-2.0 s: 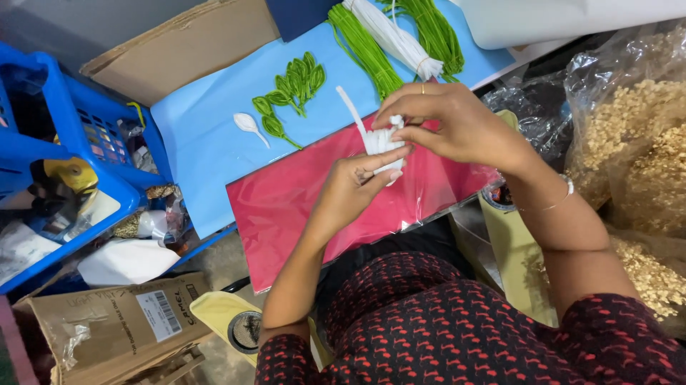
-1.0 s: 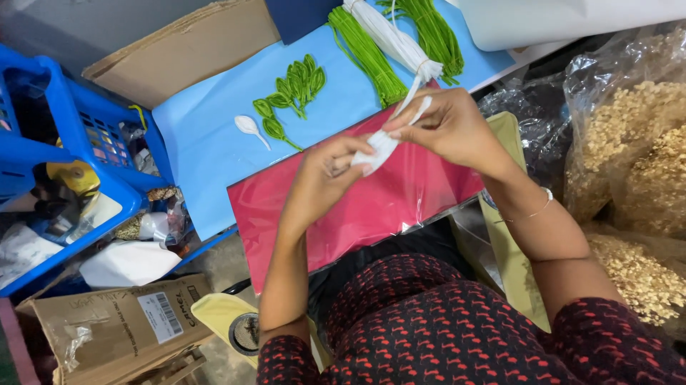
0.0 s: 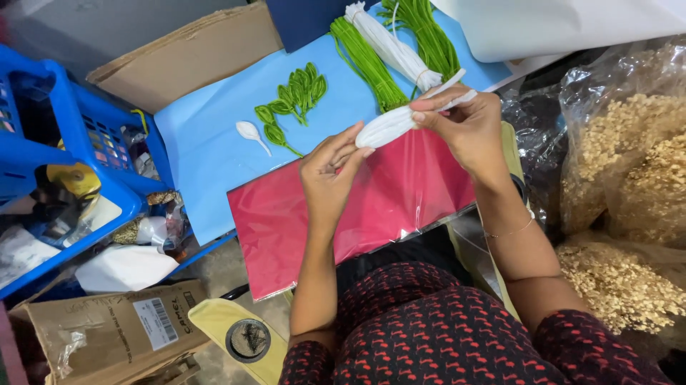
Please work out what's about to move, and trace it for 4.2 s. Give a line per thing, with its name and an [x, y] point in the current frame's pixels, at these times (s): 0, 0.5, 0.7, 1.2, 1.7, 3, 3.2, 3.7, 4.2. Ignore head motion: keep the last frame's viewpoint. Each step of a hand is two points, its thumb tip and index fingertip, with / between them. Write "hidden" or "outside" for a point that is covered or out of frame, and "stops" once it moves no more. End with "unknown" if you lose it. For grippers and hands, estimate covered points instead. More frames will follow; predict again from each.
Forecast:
white pipe cleaner petal: [388, 126] [394, 143] [392, 144] [373, 141] [375, 148] [375, 136] [375, 135] [382, 147] [374, 139]
left hand: [370, 150]/[359, 125] [372, 166]/[363, 162] [368, 166]/[360, 163] [386, 153]/[361, 118] [381, 134]/[380, 124] [383, 133]/[376, 127] [384, 135]/[376, 132] [386, 142]/[379, 139] [385, 134]/[378, 129]
right hand: [412, 116]/[419, 103] [416, 130]/[421, 119] [414, 131]/[420, 119] [387, 134]/[393, 120] [385, 141]/[388, 130] [403, 122]/[411, 117] [397, 125]/[412, 122] [391, 139]/[395, 126] [388, 129]/[391, 128]

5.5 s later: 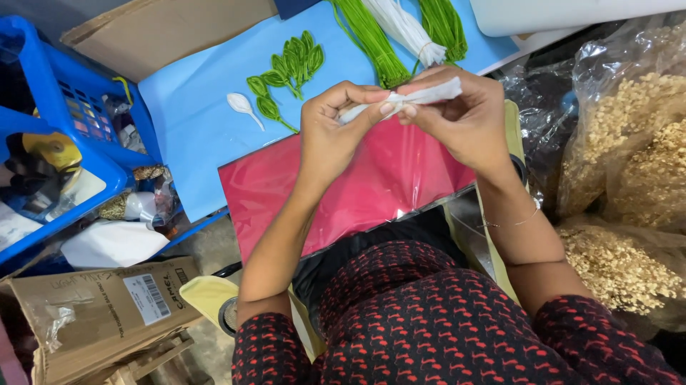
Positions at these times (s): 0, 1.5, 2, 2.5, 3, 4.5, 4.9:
white pipe cleaner petal: [375, 108] [386, 143] [388, 129] [358, 108] hidden [327, 73] [332, 91]
left hand: [388, 105]/[385, 97] [399, 141]/[400, 137] [400, 125]/[398, 123] [368, 96]/[361, 95] [366, 101]/[342, 111] [331, 76]/[325, 69] [337, 89]/[334, 87]
right hand: [399, 109]/[401, 90] [415, 92]/[412, 96] [395, 104]/[393, 103] [359, 72]/[361, 64] [353, 68]/[354, 83] [339, 68]/[346, 69] [349, 88]/[353, 90]

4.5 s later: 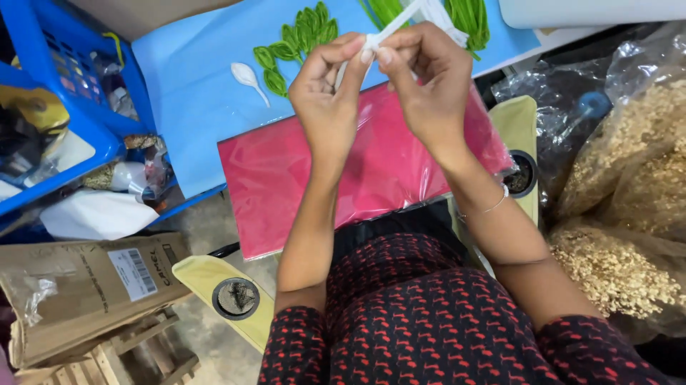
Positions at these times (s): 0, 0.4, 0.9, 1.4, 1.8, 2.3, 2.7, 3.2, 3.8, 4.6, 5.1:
white pipe cleaner petal: [362, 51] [367, 72] [377, 94] [388, 104] [378, 102] [388, 106] [393, 107] [407, 123] [429, 164] [452, 203] [387, 108]
left hand: [366, 55]/[360, 48] [373, 71]/[370, 68] [393, 91]/[396, 80] [391, 101]/[393, 90] [386, 102]/[380, 90] [403, 101]/[399, 95] [403, 103]/[402, 95] [421, 121]/[423, 113] [442, 164]/[443, 151] [453, 201]/[447, 206] [378, 101]/[388, 109]
right hand: [379, 47]/[385, 50] [386, 71]/[390, 73] [394, 94]/[401, 87] [403, 101]/[405, 103] [402, 105]/[404, 100] [414, 107]/[413, 99] [418, 100]/[419, 103] [433, 109]/[433, 110] [459, 133]/[452, 136] [427, 161]/[412, 149] [424, 105]/[399, 113]

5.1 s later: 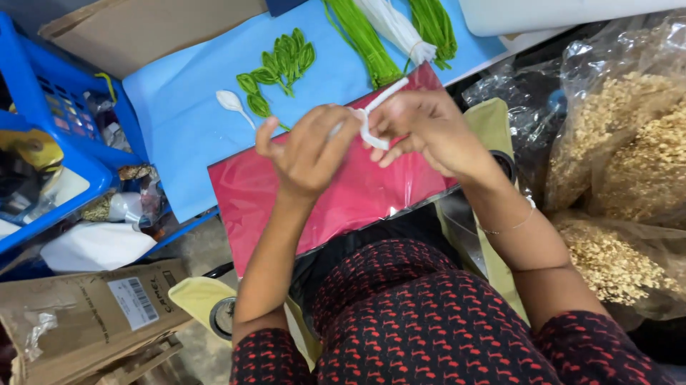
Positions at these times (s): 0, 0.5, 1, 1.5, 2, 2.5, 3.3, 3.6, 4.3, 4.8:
white pipe cleaner petal: [357, 119] [361, 111] [366, 114] [360, 125] [371, 154] [376, 186] [387, 134] [395, 152] [388, 121] [385, 121]
left hand: [348, 114]/[358, 120] [354, 108]/[357, 102] [364, 112]/[369, 109] [373, 120]/[379, 115] [377, 148]/[387, 143] [387, 171]/[385, 166] [390, 131]/[397, 125] [394, 141]/[402, 139] [395, 137]/[391, 121] [385, 115]/[392, 109]
right hand: [391, 114]/[370, 123] [367, 118]/[366, 111] [372, 130]/[369, 127] [381, 115]/[383, 119] [412, 139]/[385, 142] [400, 157]/[394, 161] [402, 125]/[406, 123] [404, 138]/[408, 138] [402, 117]/[402, 106] [399, 109]/[401, 105]

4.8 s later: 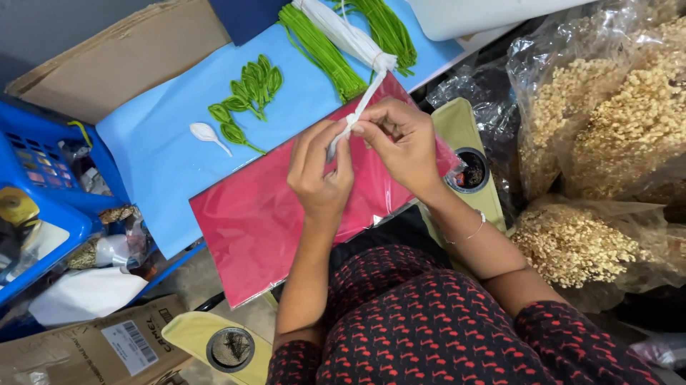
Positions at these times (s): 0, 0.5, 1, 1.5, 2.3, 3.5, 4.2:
white pipe cleaner petal: [341, 137] [349, 146] [344, 148] [349, 173] [336, 138] [356, 170] [351, 164]
left hand: [340, 131]/[344, 125] [346, 136]/[344, 127] [341, 134]/[341, 125] [356, 154]/[357, 145] [346, 138]/[342, 124] [350, 163]/[363, 149] [352, 157]/[349, 151]
right hand: [353, 123]/[354, 119] [355, 122]/[358, 123] [352, 121]/[358, 122] [349, 150]/[354, 150] [348, 124]/[353, 116] [360, 158]/[355, 152] [347, 146]/[353, 147]

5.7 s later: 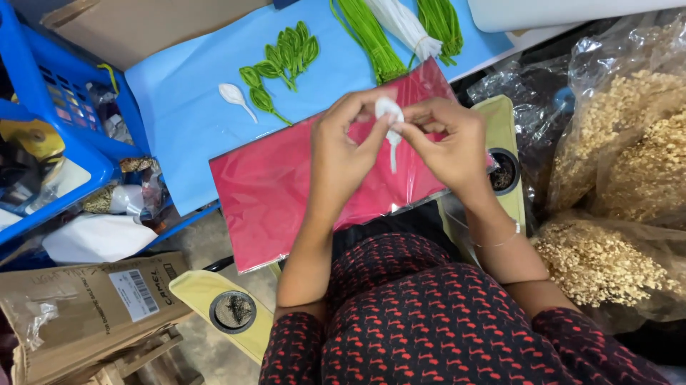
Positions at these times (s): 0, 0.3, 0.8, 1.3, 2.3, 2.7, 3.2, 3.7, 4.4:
white pipe cleaner petal: [389, 114] [400, 98] [400, 93] [392, 92] [393, 97] [393, 90] [396, 89] [388, 83] [395, 85]
left hand: [394, 117]/[393, 99] [399, 100]/[399, 82] [392, 99]/[394, 75] [384, 97]/[386, 71] [392, 103]/[391, 91] [394, 100]/[394, 95] [395, 96]/[393, 90] [386, 92]/[380, 66] [390, 93]/[386, 64]
right hand: [392, 123]/[397, 112] [408, 105]/[414, 97] [406, 93]/[410, 92] [402, 92]/[403, 93] [403, 94]/[410, 96] [401, 96]/[401, 85] [404, 90]/[411, 91] [396, 78]/[397, 77] [396, 74]/[397, 74]

